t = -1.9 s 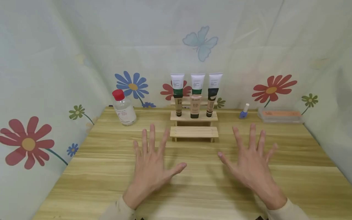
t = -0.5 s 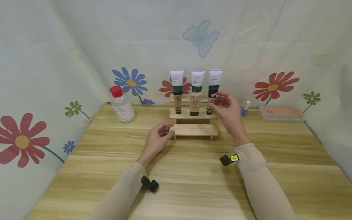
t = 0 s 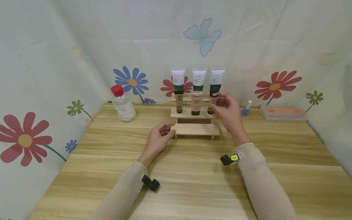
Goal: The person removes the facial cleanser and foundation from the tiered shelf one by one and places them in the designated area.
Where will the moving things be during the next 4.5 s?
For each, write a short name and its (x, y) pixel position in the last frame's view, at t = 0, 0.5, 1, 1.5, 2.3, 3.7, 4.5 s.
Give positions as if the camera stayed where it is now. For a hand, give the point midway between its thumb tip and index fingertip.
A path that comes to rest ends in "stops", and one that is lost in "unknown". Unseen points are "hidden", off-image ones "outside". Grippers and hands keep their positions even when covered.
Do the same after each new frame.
black and beige foundation tube: (213, 100) (232, 94) (279, 92) (308, 100) (301, 130) (295, 139) (295, 139)
right hand: (208, 99) (227, 94) (272, 93) (301, 100) (296, 129) (296, 127) (261, 99)

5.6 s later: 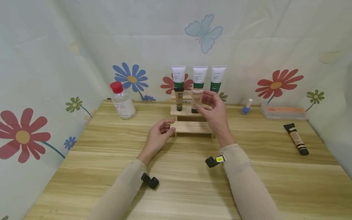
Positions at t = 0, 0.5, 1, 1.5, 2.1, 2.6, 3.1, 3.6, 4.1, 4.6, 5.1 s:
pink BB cream tube: (196, 101) (196, 102) (203, 100) (230, 98) (271, 97) (284, 106) (278, 124) (275, 132) (274, 135) stops
right hand: (195, 98) (194, 100) (201, 98) (227, 96) (267, 95) (281, 102) (272, 122) (270, 128) (272, 130) (273, 130) (273, 126)

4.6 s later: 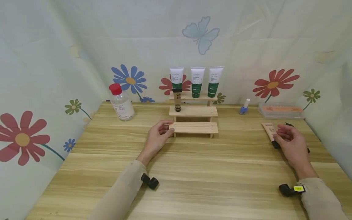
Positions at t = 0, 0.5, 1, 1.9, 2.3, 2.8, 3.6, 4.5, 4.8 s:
slim tan foundation tube: (177, 100) (177, 100) (177, 100) (177, 100) (177, 100) (177, 100) (179, 101) (211, 102) (230, 102)
right hand: (270, 129) (270, 125) (251, 107) (196, 96) (182, 97) (176, 98) (177, 99) (208, 101) (225, 101)

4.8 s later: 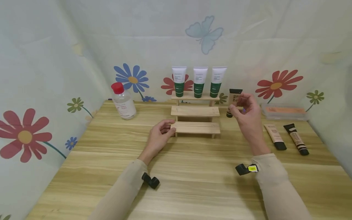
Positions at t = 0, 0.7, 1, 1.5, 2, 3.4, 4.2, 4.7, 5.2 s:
slim tan foundation tube: (233, 103) (262, 114) (261, 122) (254, 132) (250, 136) stops
right hand: (228, 101) (256, 111) (254, 119) (248, 127) (245, 129) (247, 116) (222, 86) (215, 83) (213, 83)

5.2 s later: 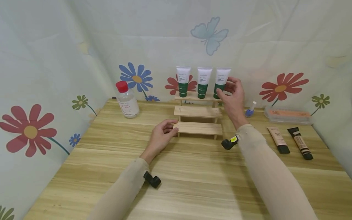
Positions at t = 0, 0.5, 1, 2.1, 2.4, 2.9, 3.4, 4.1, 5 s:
white and green cleanser tube: (221, 83) (221, 83) (226, 87) (271, 96) (292, 101) (318, 120) (316, 146) (321, 178) (321, 187)
right hand: (217, 84) (218, 84) (222, 89) (264, 97) (286, 102) (312, 120) (310, 144) (316, 173) (320, 181)

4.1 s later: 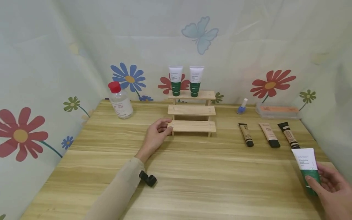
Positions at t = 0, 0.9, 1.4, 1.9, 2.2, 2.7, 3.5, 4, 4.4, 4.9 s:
white and green cleanser tube: (308, 170) (308, 178) stops
right hand: (304, 165) (308, 173) (309, 169) (325, 157) (300, 132) (241, 102) (199, 81) (193, 82) (192, 84) (196, 84)

